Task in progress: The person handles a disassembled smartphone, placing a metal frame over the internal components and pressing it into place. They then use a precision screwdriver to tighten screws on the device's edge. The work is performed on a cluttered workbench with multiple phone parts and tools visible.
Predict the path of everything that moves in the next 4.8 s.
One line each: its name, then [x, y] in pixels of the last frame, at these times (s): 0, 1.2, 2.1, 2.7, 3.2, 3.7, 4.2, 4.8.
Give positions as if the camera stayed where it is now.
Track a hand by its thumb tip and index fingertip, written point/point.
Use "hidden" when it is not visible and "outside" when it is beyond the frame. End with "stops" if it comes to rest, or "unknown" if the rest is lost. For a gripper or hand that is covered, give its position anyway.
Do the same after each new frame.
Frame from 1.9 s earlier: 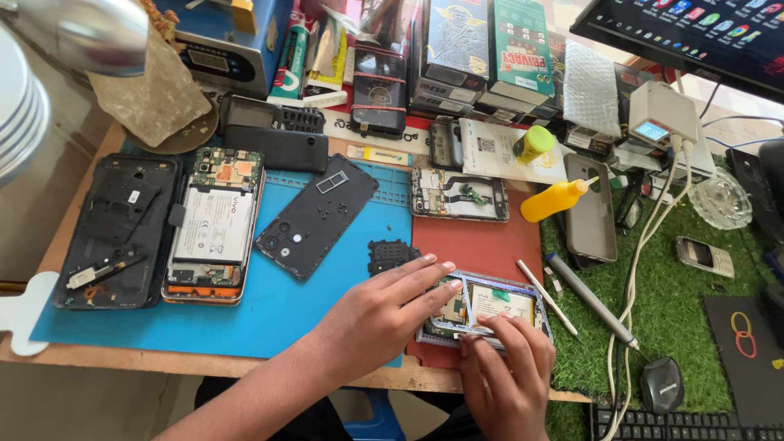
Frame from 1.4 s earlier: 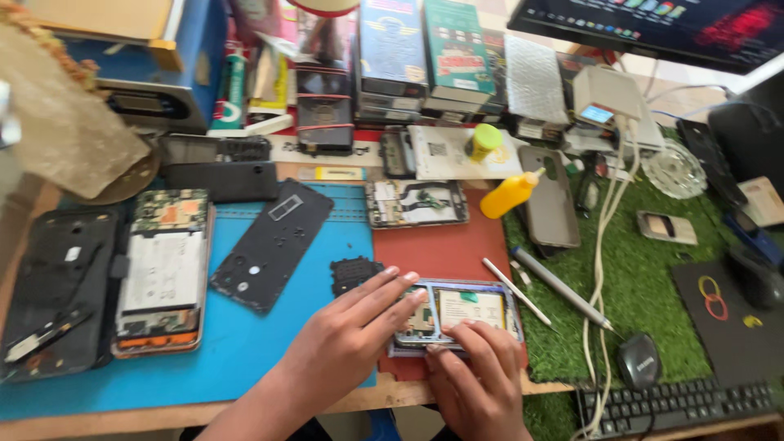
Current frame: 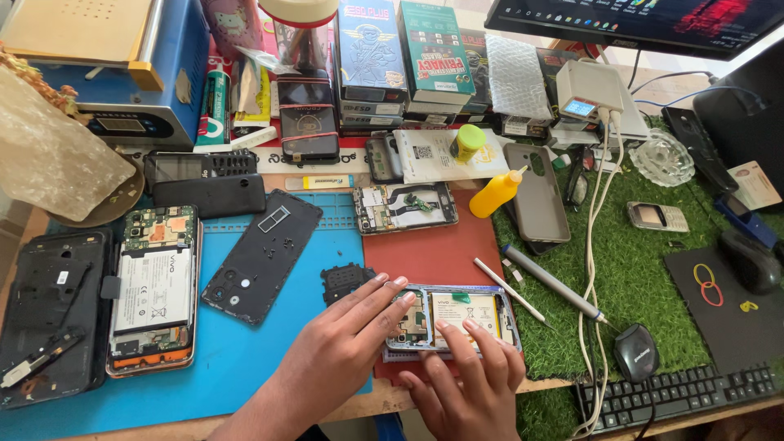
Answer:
opened smartphone with white battery and green tab: [450, 321] [447, 314] [441, 258] [438, 258] [435, 259] [437, 260] [429, 261] [434, 271]
silver-blue phone frame: [450, 320] [447, 314] [441, 258] [438, 258] [435, 259] [437, 260] [429, 261] [434, 269]
flat purple printed packet: [407, 356] [420, 347] hidden hidden hidden hidden hidden [421, 303]
left hand: [381, 334]/[407, 296] [374, 324]/[403, 287] [373, 283]/[403, 241] [374, 290]/[399, 240] [373, 290]/[398, 235] [360, 298]/[368, 224] [365, 314]/[357, 218] [349, 316]/[351, 214]
right hand: [408, 374]/[431, 354] [450, 350]/[487, 306] [439, 302]/[464, 268] [415, 306]/[423, 278] [416, 308]/[437, 269] [443, 295]/[464, 253] [435, 298]/[445, 209] [443, 312]/[454, 232]

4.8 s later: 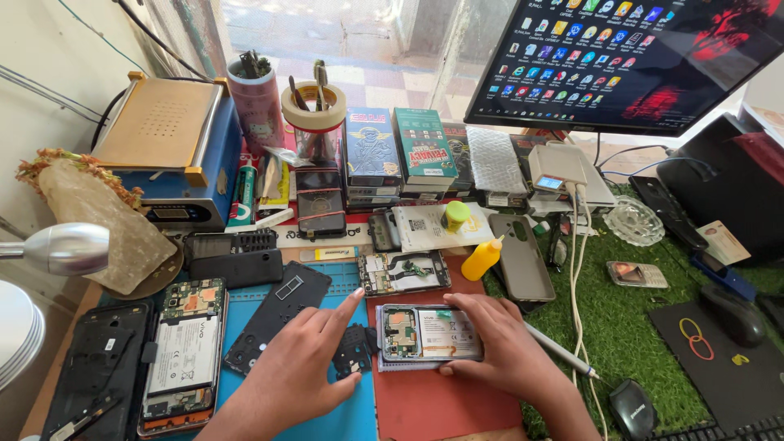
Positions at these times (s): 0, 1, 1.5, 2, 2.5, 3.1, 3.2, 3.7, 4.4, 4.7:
small black motherboard cover plate: [354, 349] [382, 337] [404, 331] stops
left hand: [355, 379]/[357, 283] [390, 366]/[379, 266] [400, 363]/[389, 266] [396, 366]/[386, 267] [396, 363]/[384, 267] [385, 355]/[380, 262] [384, 356]/[380, 264] [385, 350]/[379, 264] [381, 339]/[362, 259] [385, 348]/[373, 265]

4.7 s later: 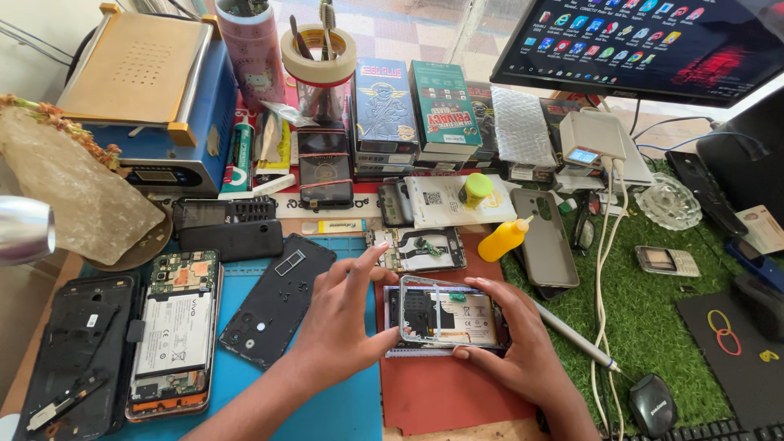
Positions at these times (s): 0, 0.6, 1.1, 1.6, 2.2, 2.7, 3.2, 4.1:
left hand: [393, 332]/[383, 244] [395, 335]/[391, 259] [404, 336]/[394, 258] [397, 336]/[395, 289] [399, 341]/[407, 306] [398, 338]/[407, 304] [400, 338]/[419, 306] [378, 323]/[392, 307]

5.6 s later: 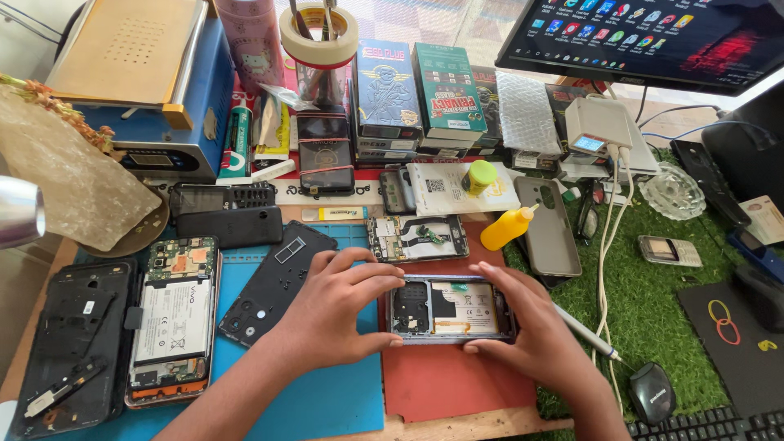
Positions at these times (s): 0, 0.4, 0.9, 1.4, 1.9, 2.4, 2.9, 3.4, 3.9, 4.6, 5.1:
left hand: [395, 345]/[397, 284] [397, 343]/[397, 284] [401, 339]/[395, 285] [397, 336]/[398, 287] [402, 336]/[398, 290] [401, 338]/[397, 292] [402, 332]/[400, 291] [393, 276]/[394, 261] [394, 275]/[385, 268] [399, 276]/[395, 278] [420, 306]/[419, 292]
right hand: [468, 350]/[483, 261] [512, 340]/[525, 266] [510, 336]/[521, 263] [515, 333]/[517, 265] [513, 332]/[511, 269] [512, 332]/[502, 269] [512, 334]/[499, 272] [491, 340]/[480, 277] [489, 340]/[479, 273] [483, 339]/[492, 281] [494, 333]/[511, 318]

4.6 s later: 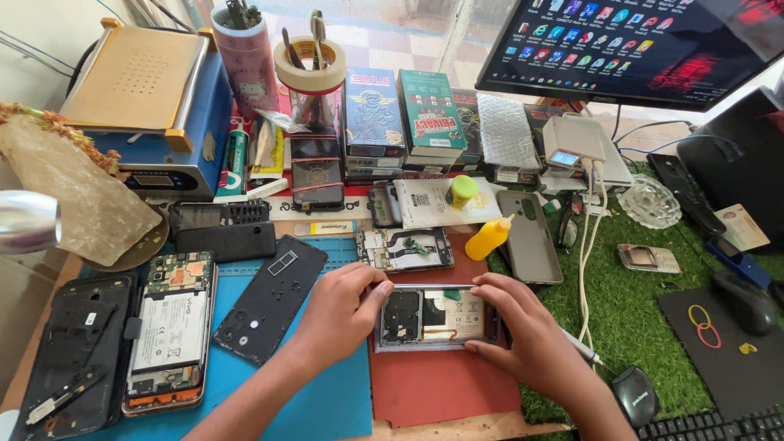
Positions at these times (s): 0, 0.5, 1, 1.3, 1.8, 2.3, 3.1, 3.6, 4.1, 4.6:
silver-blue phone frame: [439, 315] [447, 315] [448, 317] [447, 313] [446, 313] [447, 315] [443, 325] [442, 310] [445, 299] [438, 300]
small black motherboard cover plate: [401, 315] hidden hidden hidden hidden hidden [421, 306] [412, 293] [407, 295] [402, 296]
left hand: [388, 286]/[385, 288] [407, 313]/[406, 300] [408, 313]/[406, 300] [409, 317]/[406, 298] [412, 317]/[409, 301] [412, 316]/[408, 302] [396, 292]/[417, 270] [392, 279]/[411, 272] [401, 294]/[417, 283] [390, 277]/[398, 277]
right hand: [471, 346]/[477, 289] [482, 340]/[496, 323] [489, 331]/[499, 324] [490, 329]/[499, 318] [489, 326]/[499, 319] [488, 326]/[500, 320] [470, 316]/[465, 308] [479, 306]/[481, 295] [486, 316]/[486, 299] [443, 342]/[458, 305]

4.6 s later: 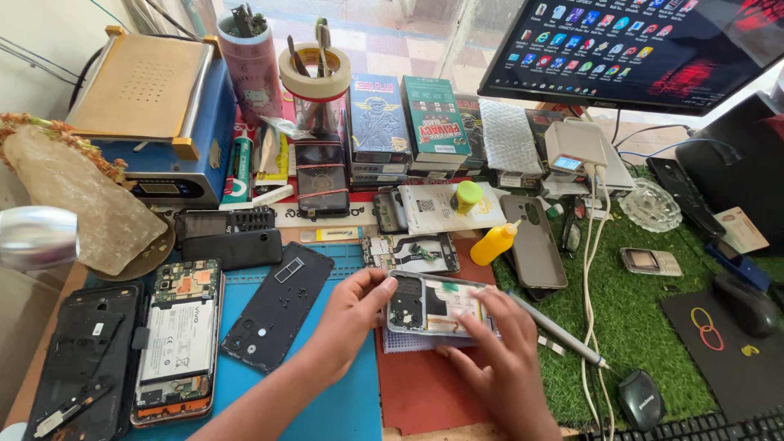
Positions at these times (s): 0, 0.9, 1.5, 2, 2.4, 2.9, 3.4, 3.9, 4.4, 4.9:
opened smartphone with white battery and green tab: [442, 306] [444, 317] [443, 317] [423, 310] [423, 310] [464, 327] [462, 336] [461, 329] [471, 323] [474, 347]
silver-blue phone frame: [442, 306] [444, 310] [443, 311] [424, 305] [423, 306] [464, 326] [462, 332] [461, 327] [471, 321] [474, 344]
left hand: [394, 284]/[402, 283] [420, 314]/[424, 288] [414, 309]/[417, 296] [421, 320]/[421, 298] [422, 316]/[421, 296] [448, 345]/[451, 320] [462, 352]/[464, 327] [461, 342]/[459, 320] [458, 336]/[458, 316] [457, 350]/[464, 334]
right hand: [448, 348]/[463, 311] [469, 326]/[473, 310] [468, 325]/[473, 310] [433, 314]/[437, 300] [437, 315]/[442, 301] [487, 344]/[487, 310] [494, 342]/[489, 328] [494, 335]/[489, 322] [488, 341]/[490, 312] [483, 360]/[488, 336]

